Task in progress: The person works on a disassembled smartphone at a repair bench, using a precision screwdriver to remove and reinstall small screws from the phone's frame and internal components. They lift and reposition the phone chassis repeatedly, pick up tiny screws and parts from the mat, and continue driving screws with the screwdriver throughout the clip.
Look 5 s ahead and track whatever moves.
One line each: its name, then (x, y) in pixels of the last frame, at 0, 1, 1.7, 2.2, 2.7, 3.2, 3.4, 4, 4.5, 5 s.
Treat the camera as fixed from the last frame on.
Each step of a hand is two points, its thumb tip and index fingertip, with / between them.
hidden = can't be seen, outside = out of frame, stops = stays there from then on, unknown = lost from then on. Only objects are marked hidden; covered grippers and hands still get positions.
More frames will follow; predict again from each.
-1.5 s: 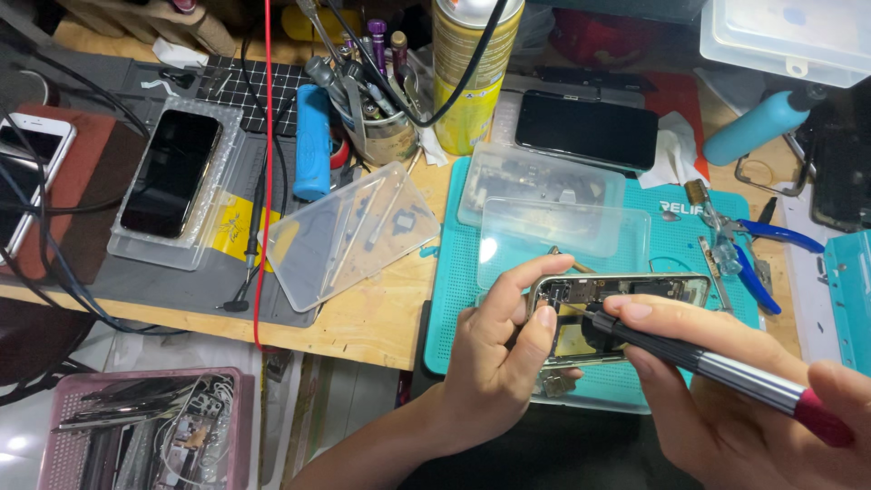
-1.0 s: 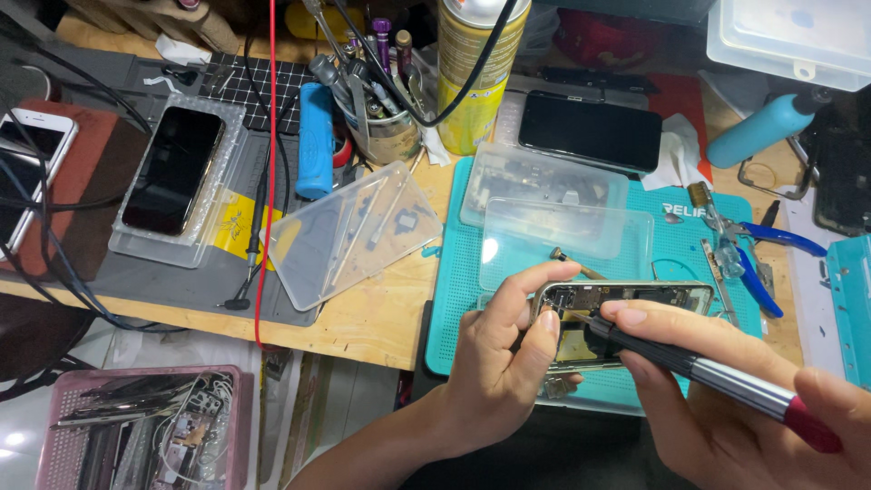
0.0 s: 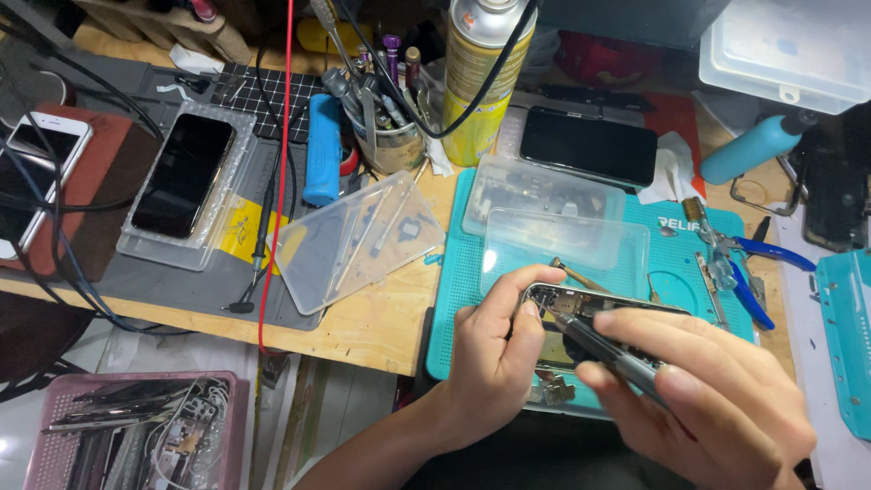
open smartphone chassis: (596, 316) (559, 298) (552, 297) (570, 254) (549, 230) (553, 234) (552, 234) (547, 235) stops
red-capped precision screwdriver: (629, 365) (577, 281) (565, 273) (746, 312) (684, 334) (677, 342) (669, 344) (647, 339) (640, 335) (635, 335)
left hand: (531, 305)/(555, 273) (525, 267)/(552, 238) (529, 262)/(556, 236) (500, 237)/(522, 199) (475, 230)/(479, 174) (481, 234)/(517, 223) (479, 237)/(514, 235) (475, 237)/(508, 235) stops
right hand: (586, 371)/(664, 330) (568, 288)/(599, 242) (577, 287)/(593, 250) (676, 304)/(803, 278) (663, 337)/(722, 296) (662, 347)/(713, 311) (654, 349)/(704, 314) (629, 344)/(678, 316) (624, 339)/(669, 313) (619, 339)/(662, 310)

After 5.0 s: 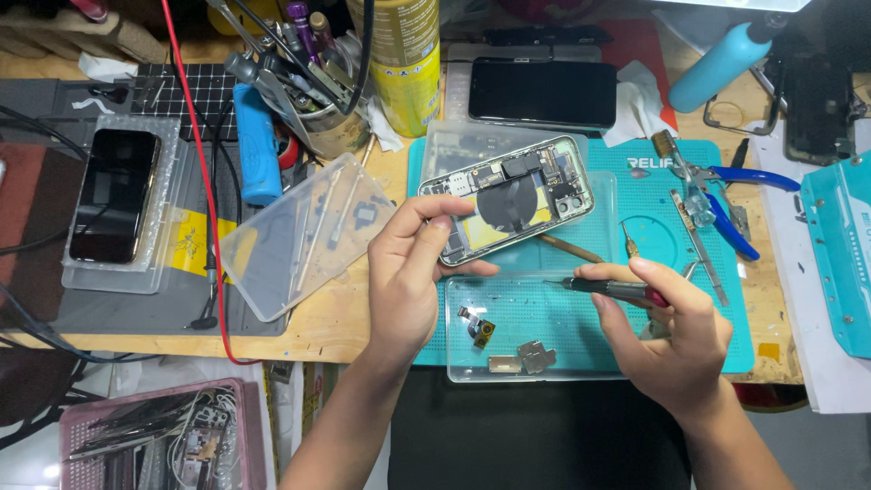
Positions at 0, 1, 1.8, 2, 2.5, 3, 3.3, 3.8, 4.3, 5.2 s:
red-capped precision screwdriver: (612, 289) (639, 284) (618, 271) (611, 268) (607, 270) (606, 272) (614, 274) (604, 272) (601, 272) (609, 272)
left hand: (439, 216)/(468, 210) (457, 227)/(476, 207) (445, 231)/(463, 210) (449, 231)/(467, 212) stops
right hand: (598, 294)/(635, 260) (624, 288)/(631, 273) (595, 276)/(618, 255) (588, 277)/(606, 255) (585, 278)/(601, 255) (584, 280)/(604, 255) (593, 280)/(617, 257) (582, 280)/(598, 257) stops

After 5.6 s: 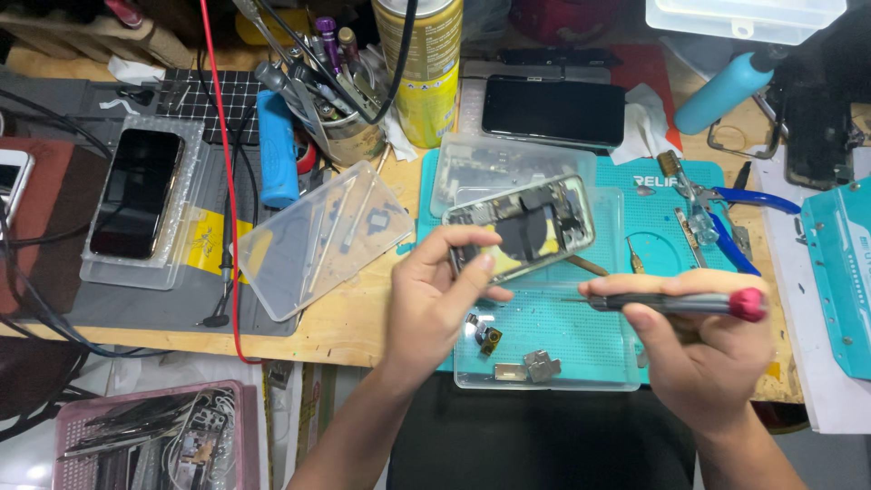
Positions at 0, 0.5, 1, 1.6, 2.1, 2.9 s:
open smartphone chassis: (520, 229) (573, 283) (577, 288) (576, 290) (546, 264) (535, 194)
red-capped precision screwdriver: (667, 302) (695, 316) (698, 326) (703, 348) (747, 246) hidden
left hand: (490, 258)/(498, 236) (553, 334)/(548, 311) (552, 335)/(547, 321) (550, 336)/(547, 325) (523, 294)/(521, 282) (503, 210)/(500, 204)
right hand: (631, 300)/(659, 278) (649, 312)/(718, 278) (645, 325)/(713, 278) (656, 337)/(723, 293) (712, 254)/(748, 240) (599, 272)/(612, 265)

